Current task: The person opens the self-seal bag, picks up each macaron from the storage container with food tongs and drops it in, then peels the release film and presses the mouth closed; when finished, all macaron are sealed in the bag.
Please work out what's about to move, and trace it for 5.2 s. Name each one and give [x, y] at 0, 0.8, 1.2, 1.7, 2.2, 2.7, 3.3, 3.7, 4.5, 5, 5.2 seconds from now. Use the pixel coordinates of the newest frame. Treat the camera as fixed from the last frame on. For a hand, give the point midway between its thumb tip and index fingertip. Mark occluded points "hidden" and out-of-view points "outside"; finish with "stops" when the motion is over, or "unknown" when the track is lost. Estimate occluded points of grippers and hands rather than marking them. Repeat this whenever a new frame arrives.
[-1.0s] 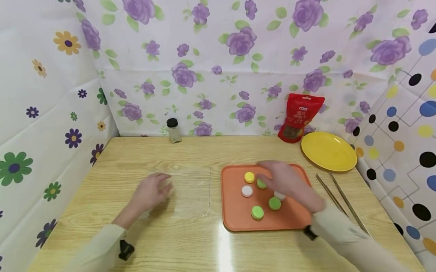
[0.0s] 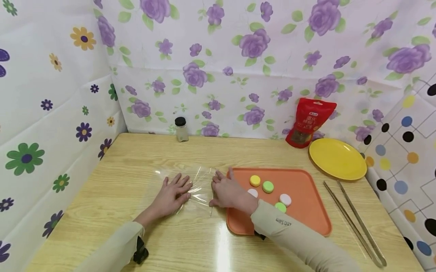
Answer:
metal food tongs: [354, 221] [354, 221] [354, 221] [354, 221] [354, 221] [356, 215] [343, 206] [338, 215] [333, 215] [332, 211] [327, 206]
pale pink macaron: [285, 199] [285, 199] [285, 199] [285, 199] [285, 199] [285, 199] [285, 199] [285, 199] [285, 199] [287, 194] [281, 190]
left hand: [190, 187] [187, 186] [183, 180] stops
right hand: [208, 193] [208, 193] [209, 193] [223, 185] [338, 193] [346, 206] [333, 204] [323, 209] [314, 208] [315, 205] [310, 200]

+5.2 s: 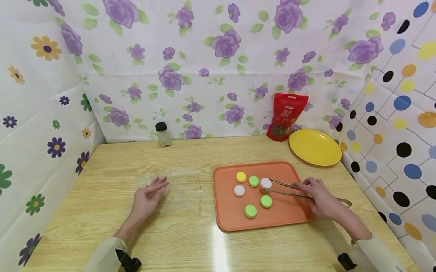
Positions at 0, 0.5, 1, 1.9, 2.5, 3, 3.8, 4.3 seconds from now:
metal food tongs: [305, 193] [273, 184] [233, 186] [192, 190] [188, 191] [191, 191] [240, 181] [278, 182]
pale pink macaron: [266, 184] [234, 180] [198, 188] hidden hidden hidden hidden hidden
right hand: [292, 190] [260, 182] [225, 184] [190, 189] [184, 190] [187, 189] [232, 180] [269, 179]

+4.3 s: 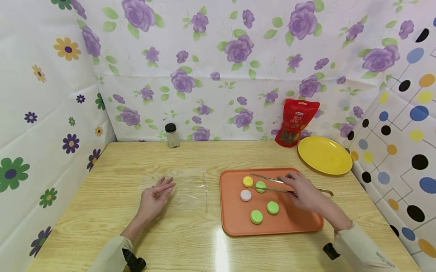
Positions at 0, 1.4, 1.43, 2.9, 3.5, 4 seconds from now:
metal food tongs: [287, 187] [298, 193] [298, 194] [239, 187] [212, 187] [202, 189]
green macaron: [261, 187] [261, 187] [260, 187] [202, 189] [176, 190] hidden
right hand: [277, 184] [285, 190] [285, 190] [229, 185] [203, 186] [196, 188]

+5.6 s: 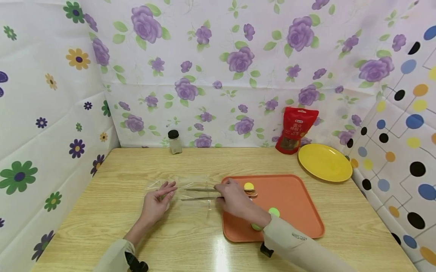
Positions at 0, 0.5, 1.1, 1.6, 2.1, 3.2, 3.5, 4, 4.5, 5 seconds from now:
metal food tongs: [219, 194] [242, 196] [280, 202] [311, 216] [319, 223] [311, 219] [286, 208] [242, 196] [219, 196] [211, 199]
green macaron: [274, 212] [274, 212] [274, 212] [274, 212] [274, 212] [267, 208] [246, 201] [204, 197] [183, 203] [173, 208]
right hand: [215, 195] [233, 196] [271, 199] [299, 212] [307, 218] [297, 215] [274, 206] [232, 196] [212, 196] [203, 200]

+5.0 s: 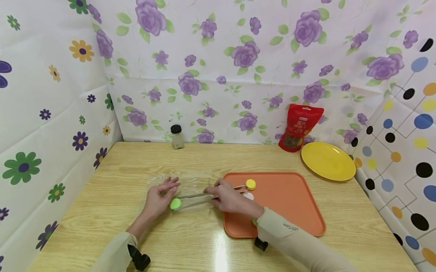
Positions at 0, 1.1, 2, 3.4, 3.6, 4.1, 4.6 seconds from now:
metal food tongs: [213, 195] [214, 198] [266, 196] [276, 200] [278, 202] [283, 196] [287, 194]
right hand: [205, 196] [207, 196] [256, 195] [270, 195] [270, 195] [273, 192] [276, 192]

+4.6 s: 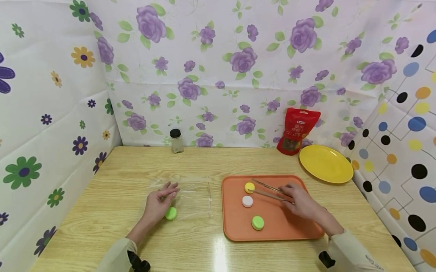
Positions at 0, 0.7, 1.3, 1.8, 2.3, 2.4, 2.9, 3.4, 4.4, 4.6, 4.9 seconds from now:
metal food tongs: [285, 196] [286, 198] [278, 195] [243, 197] [218, 196] [216, 197] [212, 196] [222, 194] [285, 205] stops
yellow macaron: [249, 187] [249, 187] [240, 185] [204, 195] [182, 198] [179, 198] stops
right hand: [275, 194] [273, 194] [264, 192] [231, 196] [209, 195] [207, 196] [203, 196] [216, 192] [272, 202] stops

